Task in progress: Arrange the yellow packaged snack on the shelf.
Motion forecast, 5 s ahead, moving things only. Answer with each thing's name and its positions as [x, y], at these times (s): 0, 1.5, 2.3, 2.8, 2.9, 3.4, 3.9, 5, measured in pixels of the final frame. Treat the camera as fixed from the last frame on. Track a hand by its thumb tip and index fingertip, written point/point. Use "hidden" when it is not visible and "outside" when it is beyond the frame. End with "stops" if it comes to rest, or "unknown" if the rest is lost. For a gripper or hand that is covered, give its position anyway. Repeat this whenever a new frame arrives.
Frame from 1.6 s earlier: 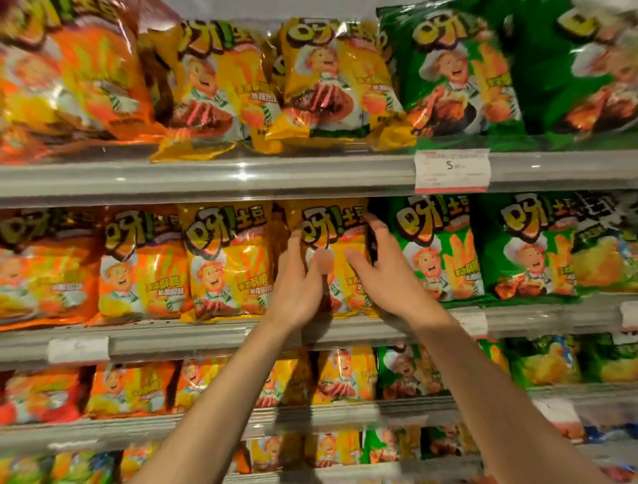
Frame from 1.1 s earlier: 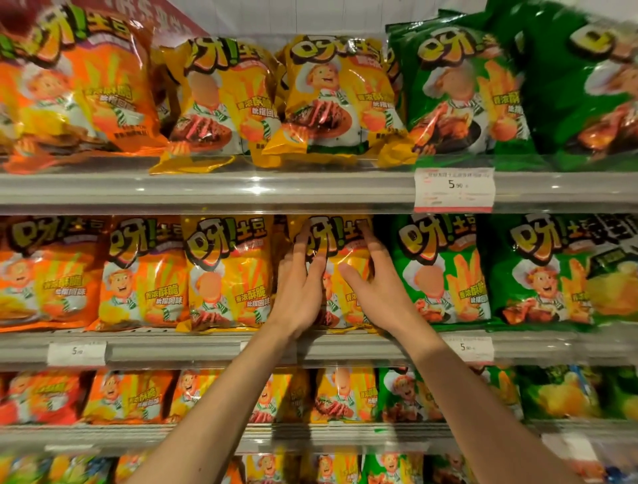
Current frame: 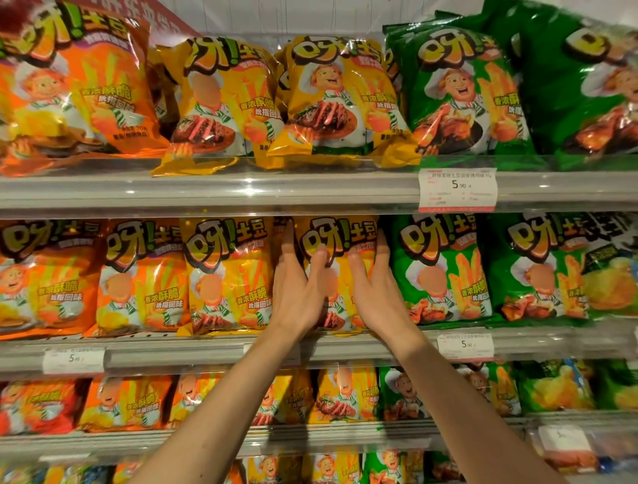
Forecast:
yellow potato snack bag: [229, 274] [229, 274] [229, 274] [233, 275] [237, 272] [241, 274] stops
left hand: [323, 245]/[295, 230] [284, 388]/[278, 361] [149, 340]/[156, 318] [219, 275]/[203, 245] [222, 277]/[206, 246] [224, 265]/[188, 238] [219, 252]/[199, 239] [216, 263]/[202, 233]
right hand: [355, 251]/[378, 231] [385, 391]/[382, 371] [252, 360]/[263, 341] [236, 264]/[255, 230] [238, 266]/[256, 234] [252, 262]/[286, 229] [254, 253]/[292, 245] [250, 269]/[274, 239]

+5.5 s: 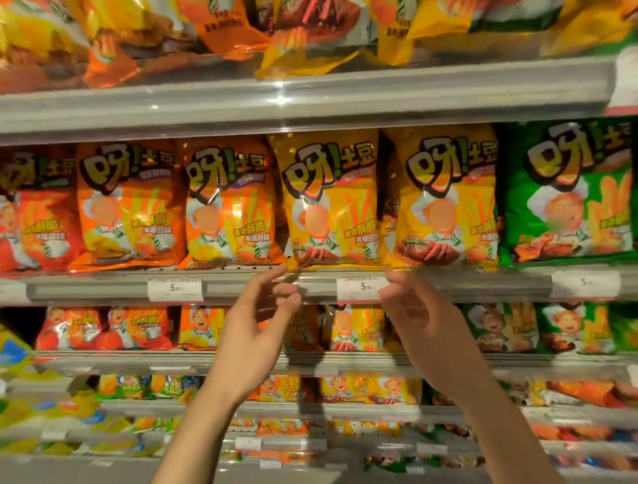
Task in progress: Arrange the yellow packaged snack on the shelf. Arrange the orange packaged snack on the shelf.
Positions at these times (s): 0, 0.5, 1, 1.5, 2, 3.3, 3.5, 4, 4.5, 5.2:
orange potato snack bag: [229, 203] [229, 203] [229, 203] [235, 205] [240, 208] [242, 210] stops
left hand: [296, 297]/[291, 269] [240, 305]/[241, 287] [151, 260]/[155, 232] [207, 177]/[195, 155] [208, 175]/[208, 162] [213, 172]/[223, 179] [214, 172]/[224, 191] [207, 175]/[214, 185] [209, 174]/[210, 183] [208, 182]/[204, 157]
right hand: [386, 297]/[383, 275] [347, 318]/[346, 301] [241, 279]/[249, 262] [231, 186]/[251, 156] [245, 195]/[256, 151] [219, 182]/[261, 184] [220, 184]/[269, 180] [207, 184]/[274, 173] [214, 182]/[274, 174] [238, 201]/[252, 195]

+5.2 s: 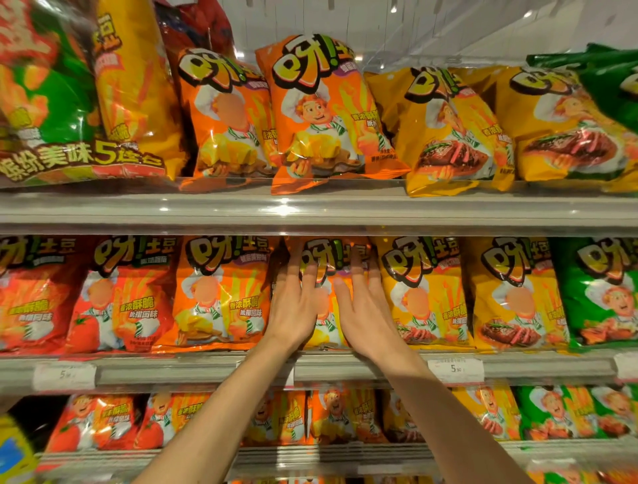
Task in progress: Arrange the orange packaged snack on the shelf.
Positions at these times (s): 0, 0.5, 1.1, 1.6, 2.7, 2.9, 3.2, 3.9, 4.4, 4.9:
orange potato snack bag: [223, 292] [223, 292] [223, 292] [223, 292] [236, 290] stops
left hand: [311, 266]/[301, 244] [320, 303]/[298, 271] [270, 393]/[271, 375] [174, 341]/[177, 324] [219, 272]/[197, 247] [214, 276]/[195, 247] [210, 256]/[189, 254] [213, 270]/[208, 244] [222, 281]/[222, 260] [182, 330]/[189, 309]
right hand: [340, 285]/[339, 278] [343, 306]/[350, 270] [356, 400]/[351, 384] [280, 376]/[275, 362] [231, 266]/[282, 257] [230, 271]/[284, 259] [234, 261]/[271, 237] [242, 265]/[265, 245] [239, 289]/[262, 261] [262, 330]/[263, 315]

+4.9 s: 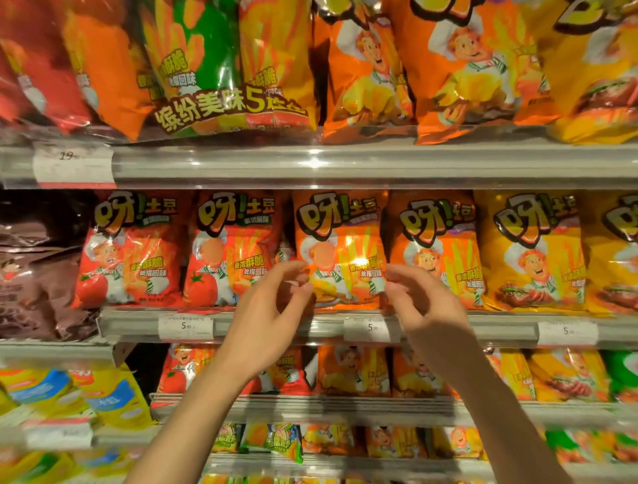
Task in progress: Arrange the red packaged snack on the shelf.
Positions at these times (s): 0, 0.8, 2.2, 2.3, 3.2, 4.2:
left hand: [309, 284]/[309, 264] [252, 305]/[258, 300] [218, 237]/[204, 212] [217, 238]/[204, 210] [174, 289]/[176, 258] [99, 283]/[102, 269]
right hand: [387, 286]/[383, 271] [361, 327]/[354, 316] [242, 231]/[286, 213] [242, 233]/[271, 201] [246, 289]/[266, 268] [187, 303]/[184, 301]

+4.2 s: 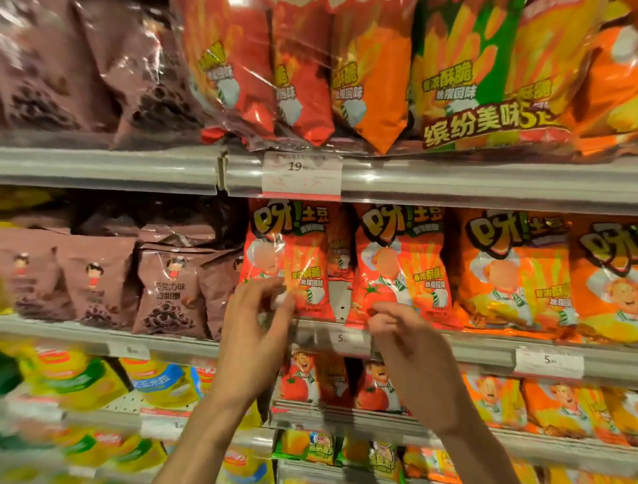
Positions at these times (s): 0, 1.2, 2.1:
red potato snack bag: [287, 259] [302, 259] [305, 260]
left hand: [291, 296]/[286, 280] [282, 231]/[262, 214] [273, 227]/[269, 220]
right hand: [376, 322]/[367, 319] [322, 237]/[342, 237] [335, 226]/[349, 238]

